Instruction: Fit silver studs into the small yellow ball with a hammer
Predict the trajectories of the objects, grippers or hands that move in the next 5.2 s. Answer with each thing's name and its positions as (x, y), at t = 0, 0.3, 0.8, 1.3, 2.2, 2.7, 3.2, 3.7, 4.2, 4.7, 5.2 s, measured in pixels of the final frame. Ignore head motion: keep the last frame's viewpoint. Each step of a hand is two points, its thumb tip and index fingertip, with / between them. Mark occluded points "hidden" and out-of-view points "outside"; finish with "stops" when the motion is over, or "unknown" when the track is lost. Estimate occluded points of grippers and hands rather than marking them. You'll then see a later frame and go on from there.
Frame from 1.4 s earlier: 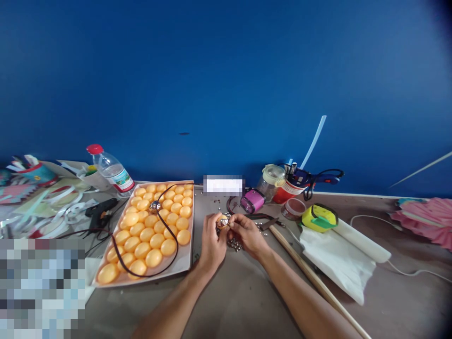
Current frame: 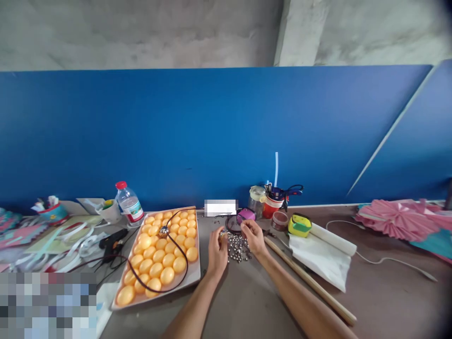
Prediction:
wooden-handled hammer: (300, 272) (300, 272) (310, 282) (270, 239) (239, 224) (247, 219) (240, 228) (239, 228) (248, 219) (247, 224) (238, 235)
left hand: (226, 235)/(224, 228) (224, 234)/(222, 228) (224, 235)/(220, 228) (225, 236)/(222, 228) (227, 239)/(223, 229) (230, 240)/(227, 229) (230, 242)/(227, 229) (231, 241)/(228, 230) (233, 242)/(227, 228) (234, 242)/(231, 234) (234, 243)/(230, 235)
right hand: (242, 224)/(242, 228) (259, 231)/(257, 231) (268, 244)/(268, 238) (275, 244)/(272, 242) (241, 232)/(239, 231) (246, 229)/(240, 223) (243, 233)/(237, 231) (243, 234)/(237, 232) (248, 229)/(242, 222) (247, 233)/(240, 227) (243, 239)/(235, 235)

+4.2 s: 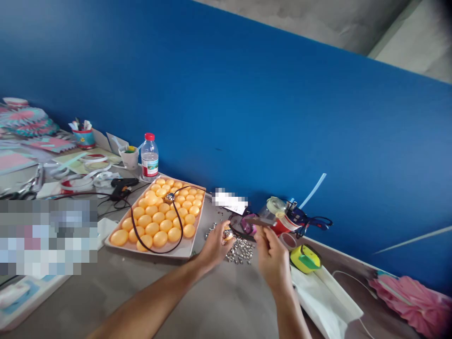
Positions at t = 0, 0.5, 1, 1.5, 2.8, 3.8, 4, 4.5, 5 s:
wooden-handled hammer: (256, 224) (252, 228) (238, 234) (245, 230) (240, 234) (255, 228) (241, 233) (247, 230) (253, 228)
left hand: (231, 238)/(229, 222) (232, 239)/(232, 230) (230, 240)/(229, 230) (229, 238)/(229, 229) (233, 244)/(230, 231) (234, 243)/(233, 232) (231, 241)/(231, 233) (231, 242)/(232, 227) (231, 242)/(230, 222)
right hand: (256, 235)/(251, 225) (252, 238)/(246, 228) (245, 241)/(237, 234) (247, 239)/(240, 231) (248, 244)/(240, 235) (254, 239)/(248, 231) (246, 243)/(239, 238) (250, 241)/(244, 234) (254, 239)/(247, 231)

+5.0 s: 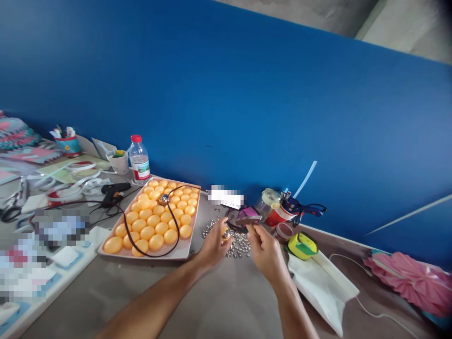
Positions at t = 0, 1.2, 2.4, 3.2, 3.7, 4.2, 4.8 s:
wooden-handled hammer: (249, 223) (246, 225) (244, 223) (242, 224) (242, 226) (255, 227) (291, 274)
left hand: (230, 238)/(228, 219) (230, 238)/(228, 219) (229, 235)/(226, 222) (229, 236)/(229, 223) (230, 239)/(232, 225) (226, 234)/(227, 224) (226, 224)/(226, 229)
right hand: (251, 233)/(244, 226) (248, 235)/(242, 228) (246, 235)/(240, 230) (245, 235)/(238, 229) (247, 236)/(239, 231) (258, 231)/(253, 227) (261, 238)/(259, 233)

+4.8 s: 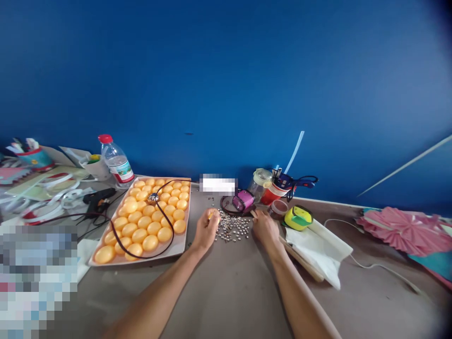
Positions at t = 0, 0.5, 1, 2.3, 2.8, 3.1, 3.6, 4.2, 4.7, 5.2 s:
wooden-handled hammer: (288, 248) (281, 241) stops
left hand: (218, 213)/(219, 218) (208, 209)/(216, 213) (211, 210)/(217, 215) unknown
right hand: (257, 219)/(255, 214) (225, 229)/(225, 219) (229, 223)/(227, 225) (234, 218)/(229, 219) (233, 217)/(232, 219) (232, 215)/(230, 216) (229, 210)/(229, 213) stops

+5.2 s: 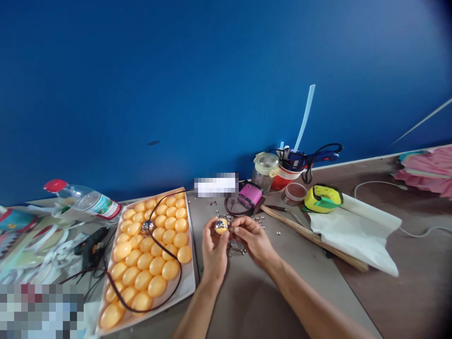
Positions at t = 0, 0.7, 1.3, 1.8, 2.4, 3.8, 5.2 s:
left hand: (225, 231)/(216, 220) (221, 229)/(217, 225) (216, 227)/(217, 220) (218, 227)/(219, 223) (217, 227)/(217, 223) (221, 229)/(220, 219) (222, 230)/(221, 223)

